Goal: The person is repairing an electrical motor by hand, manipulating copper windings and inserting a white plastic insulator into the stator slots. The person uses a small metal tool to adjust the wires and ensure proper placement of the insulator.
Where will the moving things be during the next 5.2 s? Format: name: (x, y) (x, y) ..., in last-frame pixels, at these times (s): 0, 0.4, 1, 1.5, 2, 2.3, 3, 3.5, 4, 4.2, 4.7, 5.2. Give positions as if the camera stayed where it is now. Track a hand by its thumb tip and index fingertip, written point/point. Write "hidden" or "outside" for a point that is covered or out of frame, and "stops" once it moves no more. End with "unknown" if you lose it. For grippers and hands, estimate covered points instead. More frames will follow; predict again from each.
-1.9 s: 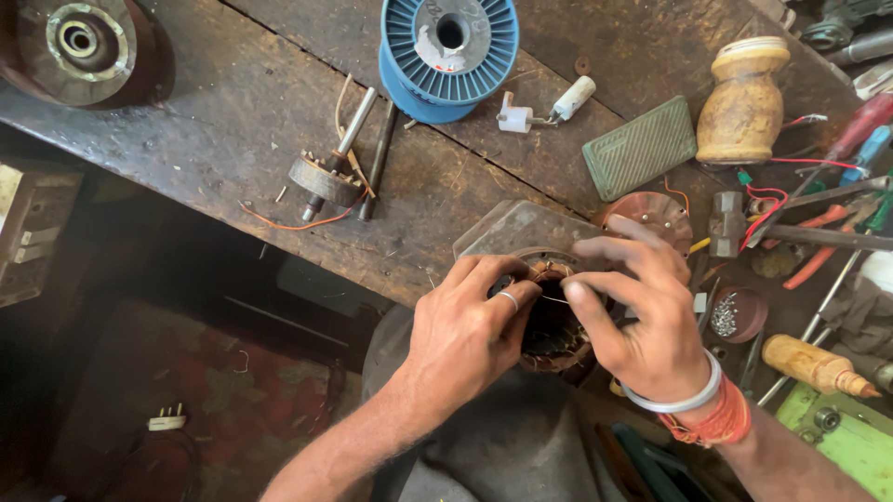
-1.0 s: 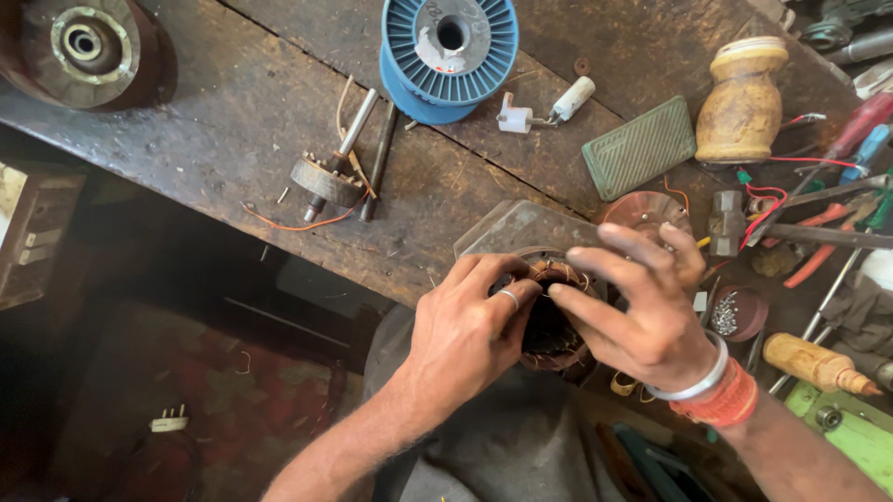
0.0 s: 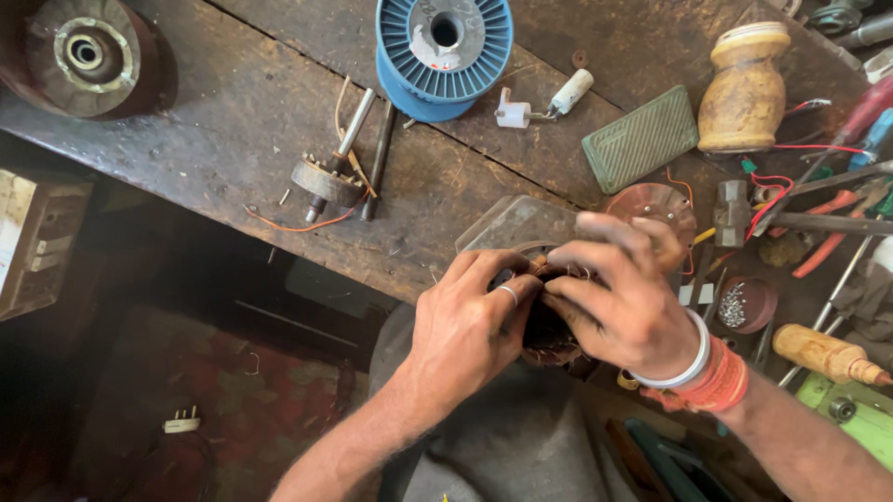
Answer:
right hand: (561, 299)/(557, 283) (570, 306)/(569, 276) (557, 300)/(561, 286) (563, 302)/(557, 282) (565, 301)/(566, 278) (564, 298)/(552, 281) (546, 287)/(558, 282) (552, 294)/(557, 276) (546, 294)/(550, 278) (544, 295)/(552, 280) (557, 298)/(557, 280) (548, 298)/(553, 279)

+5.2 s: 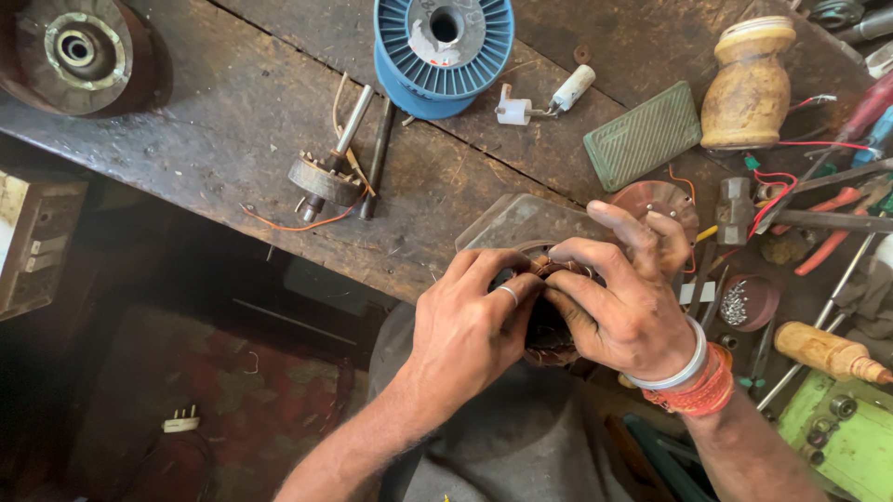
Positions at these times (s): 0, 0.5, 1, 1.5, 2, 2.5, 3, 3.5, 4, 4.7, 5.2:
dark metal cutting pliers: hidden hidden (625, 341) (625, 341) (620, 346) (616, 350) (637, 382) (600, 378) (596, 369) (665, 378) (621, 348)
motor stator with copper windings: (547, 307) (558, 308) (573, 323) (574, 330) (571, 333) (572, 332) (571, 337) (569, 333) (568, 330) (574, 327) (577, 329)
left hand: (528, 302)/(535, 279) (538, 307)/(547, 275) (549, 311)/(560, 294) (551, 317)/(560, 297) (545, 316)/(556, 298) (549, 319)/(560, 299) (555, 323)/(562, 303) (556, 322)/(559, 304) (555, 321)/(559, 302) (561, 328)/(562, 298) (552, 317)/(560, 301)
right hand: (549, 298)/(554, 278) (603, 316)/(619, 293) (615, 364)/(628, 354) (644, 362)/(658, 354) (591, 326)/(600, 307) (590, 375)/(625, 356) (632, 400)/(623, 373) (635, 447)/(575, 395) (629, 440)/(583, 401) (683, 442)/(645, 397) (585, 369)/(613, 346)

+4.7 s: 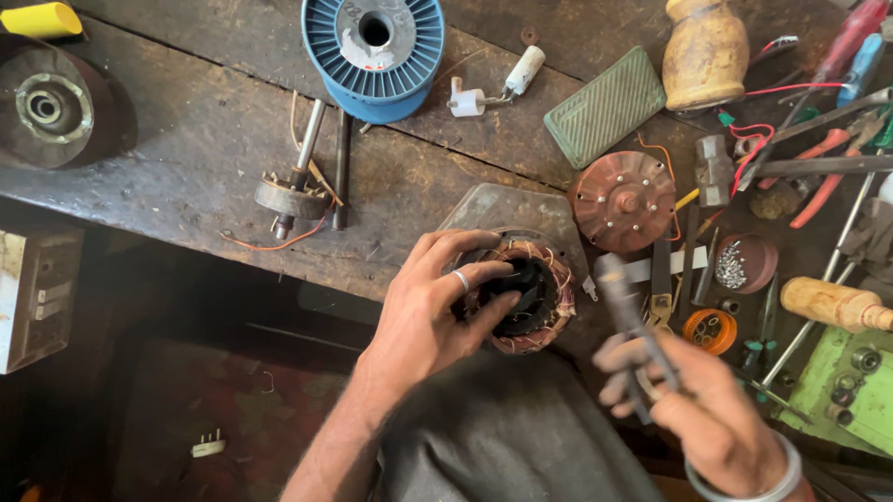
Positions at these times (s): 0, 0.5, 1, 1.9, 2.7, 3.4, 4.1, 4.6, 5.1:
dark metal cutting pliers: (631, 335) (593, 312) (593, 312) (593, 312) (593, 312) hidden hidden hidden hidden
motor stator with copper windings: (519, 294) (523, 295) (515, 296) (517, 292) (512, 290) (502, 290) (513, 299) (525, 295) (524, 295)
left hand: (508, 297)/(503, 267) (499, 288)/(501, 270) (496, 290)/(499, 270) (497, 287)/(498, 266) (491, 297)/(488, 256) (488, 292)/(466, 264) (485, 290)/(474, 269) (490, 288)/(491, 268) (493, 292)/(495, 268)
right hand: (657, 396)/(618, 357) (573, 339)/(601, 313) (519, 290)/(520, 266) (544, 283)/(528, 262) (529, 283)/(510, 259) (512, 276)/(508, 257) (514, 286)/(521, 269) stops

